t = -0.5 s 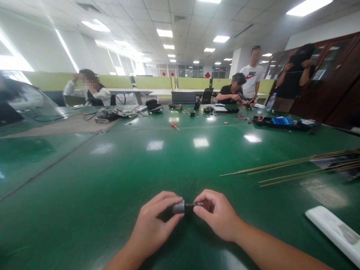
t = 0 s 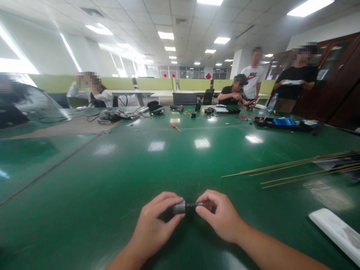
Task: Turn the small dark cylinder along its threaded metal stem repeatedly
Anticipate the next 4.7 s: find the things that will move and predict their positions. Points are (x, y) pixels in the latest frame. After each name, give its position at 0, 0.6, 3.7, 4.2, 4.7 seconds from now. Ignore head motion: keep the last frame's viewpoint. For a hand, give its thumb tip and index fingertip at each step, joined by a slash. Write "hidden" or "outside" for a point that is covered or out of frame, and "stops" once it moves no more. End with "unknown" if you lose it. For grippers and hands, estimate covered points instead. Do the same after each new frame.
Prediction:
right hand: (198, 209)/(198, 209) (199, 207)/(198, 207) (194, 246)/(188, 240) (195, 249)/(188, 240) (192, 233)/(191, 222)

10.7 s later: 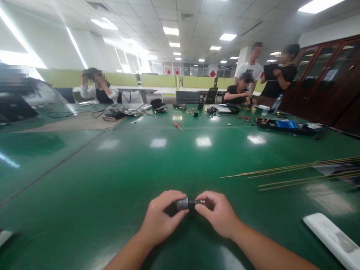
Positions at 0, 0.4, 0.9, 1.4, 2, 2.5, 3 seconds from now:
dark gray cylinder with threaded stem: (183, 204) (183, 203) (183, 203) (182, 202) (180, 200) (178, 198) (176, 198)
left hand: (185, 209)/(185, 199) (185, 208)/(186, 199) (184, 208)/(185, 198) (183, 207)/(184, 198) (181, 205)/(182, 196) (179, 201)/(181, 193) (177, 199)/(180, 193)

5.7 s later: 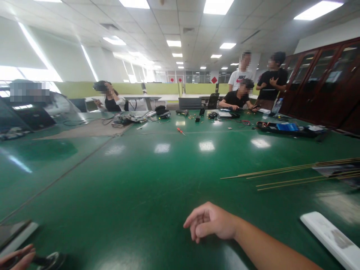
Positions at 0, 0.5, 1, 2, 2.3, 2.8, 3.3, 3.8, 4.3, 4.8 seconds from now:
dark gray cylinder with threaded stem: (52, 261) hidden hidden (184, 211) stops
right hand: (195, 237)/(185, 230) (194, 241)/(185, 231) (192, 222)/(190, 216) (196, 217)/(192, 205) (195, 218)/(192, 210) (193, 217)/(194, 214) (195, 220)/(195, 215) stops

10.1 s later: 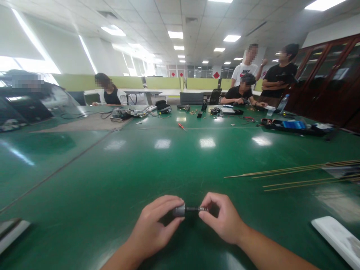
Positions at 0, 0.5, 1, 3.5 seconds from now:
small metal pin: (203, 208) (203, 209) (202, 209) (199, 215)
right hand: (201, 213)/(204, 214) (202, 213)/(204, 214) (202, 213)/(204, 214) (200, 219)/(196, 216)

